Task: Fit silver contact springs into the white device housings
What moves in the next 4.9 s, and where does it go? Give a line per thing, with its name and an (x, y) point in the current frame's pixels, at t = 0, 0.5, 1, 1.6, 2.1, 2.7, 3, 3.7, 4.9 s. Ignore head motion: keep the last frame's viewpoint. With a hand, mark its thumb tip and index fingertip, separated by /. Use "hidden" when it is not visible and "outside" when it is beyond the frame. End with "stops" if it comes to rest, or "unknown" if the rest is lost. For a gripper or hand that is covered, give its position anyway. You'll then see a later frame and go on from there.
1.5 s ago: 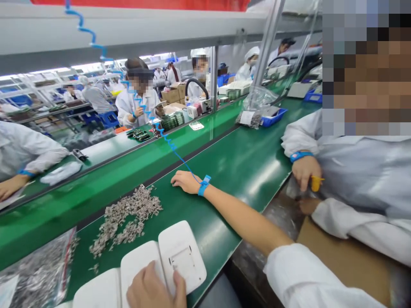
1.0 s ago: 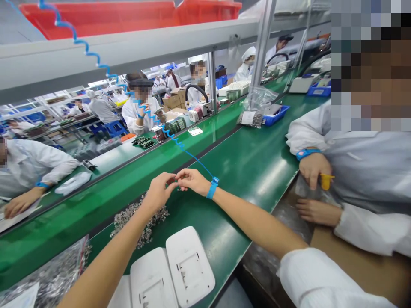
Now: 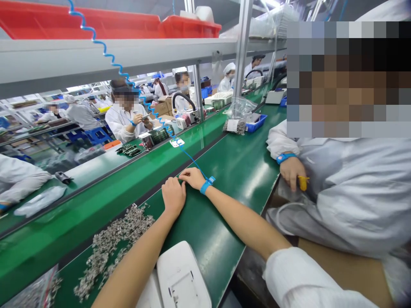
left hand: (183, 183)/(178, 182) (181, 180)/(179, 181) (180, 180)/(180, 182) (180, 180)/(180, 181) (178, 180)/(179, 182) (179, 180)/(181, 182) (178, 180)/(180, 181) (179, 181)/(181, 183) (174, 300)/outside
right hand: (179, 177)/(180, 178) (178, 178)/(182, 177) (180, 179)/(181, 177) (181, 180)/(182, 179) (179, 182)/(182, 179) (181, 182)/(181, 179) (180, 181)/(180, 179) (181, 182)/(182, 180) (186, 187)/(186, 186)

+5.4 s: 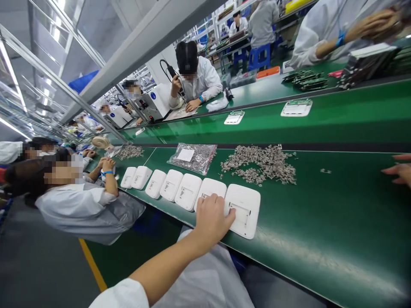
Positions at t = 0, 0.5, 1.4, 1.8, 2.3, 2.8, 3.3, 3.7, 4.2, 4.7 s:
silver contact spring: hidden hidden (223, 161) (391, 143) (386, 152) outside (410, 152) (401, 149) outside (407, 145)
left hand: (232, 207)/(225, 210) (215, 169)/(217, 172) (218, 167)/(218, 168) (399, 143)/(385, 141) (394, 145)/(380, 150) outside/(400, 155) (410, 148)/(398, 157) (393, 148)/(389, 157) outside/(401, 161) (406, 140)/(391, 149)

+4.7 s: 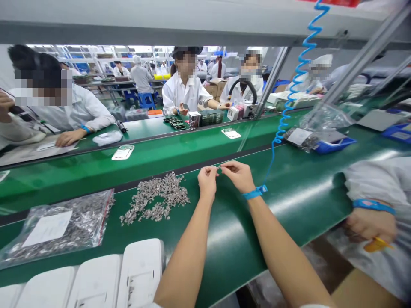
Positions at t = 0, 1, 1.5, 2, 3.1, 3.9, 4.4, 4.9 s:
left hand: (217, 166)/(216, 170) (213, 169)/(215, 171) (212, 169)/(213, 170) (215, 167)/(215, 169) (219, 170)/(222, 173) (218, 171)/(220, 173) (214, 180)/(214, 176) (209, 230)/(211, 227)
right hand: (220, 169)/(221, 168) (220, 170)/(225, 167) (219, 170)/(223, 168) (218, 169)/(221, 168) (221, 169)/(220, 168) (223, 174)/(222, 166) (225, 175)/(225, 175) (208, 180)/(207, 178)

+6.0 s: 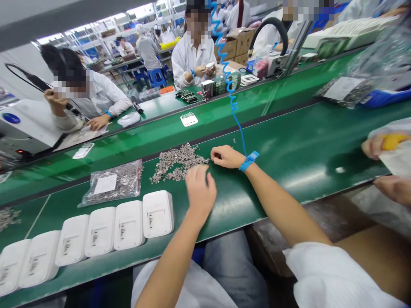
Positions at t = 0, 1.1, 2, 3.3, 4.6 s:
small tangle of silver contact springs: (210, 159) (220, 150) (217, 150) (215, 148) (217, 151)
left hand: (204, 178)/(206, 169) (218, 152)/(221, 154) (217, 152)/(216, 148) (215, 148)/(218, 146) (217, 155)/(219, 154)
right hand: (215, 159)/(214, 161) (222, 150)/(224, 148) (219, 149)/(220, 149) (217, 150)/(218, 147) (220, 147)/(219, 150)

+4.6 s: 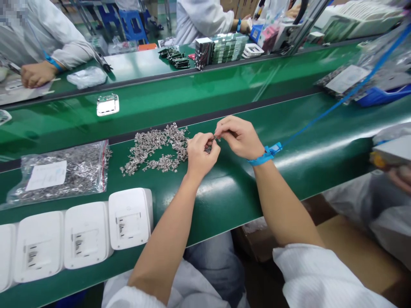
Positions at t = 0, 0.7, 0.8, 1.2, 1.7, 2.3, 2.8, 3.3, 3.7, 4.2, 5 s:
left hand: (213, 142)/(216, 142) (211, 134)/(208, 139) (212, 134)/(209, 140) (216, 131)/(211, 139) (219, 139)/(219, 142) (220, 139)/(220, 142) (221, 144)/(221, 149) (221, 139)/(221, 146) (220, 142)/(218, 148) (216, 139)/(213, 147) (225, 142)/(221, 143)
right hand: (220, 133)/(217, 137) (217, 140)/(215, 147) (218, 140)/(216, 146) (215, 139)/(213, 143) (218, 133)/(223, 131) (219, 129)/(221, 136) (221, 126)/(232, 142) (220, 133)/(221, 138) (218, 127)/(234, 140) (217, 137)/(215, 138) (219, 127)/(229, 140)

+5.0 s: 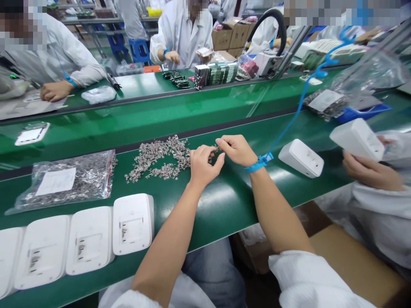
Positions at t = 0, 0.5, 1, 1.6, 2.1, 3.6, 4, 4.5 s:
white device housing: (301, 159) (301, 159) (301, 159) (301, 159) (301, 159) (234, 184) stops
left hand: (222, 152)/(218, 153) (215, 150)/(216, 153) (212, 153)/(216, 157) (214, 151)/(209, 157) (214, 147)/(215, 147) (223, 166)/(228, 161) (219, 165)/(222, 167) (220, 166)/(222, 167)
right hand: (216, 139)/(226, 151) (215, 142)/(221, 153) (214, 140)/(220, 153) (215, 146)/(211, 150) (223, 133)/(222, 139) (239, 172)/(236, 174) (226, 171)/(227, 172) (228, 172)/(228, 172)

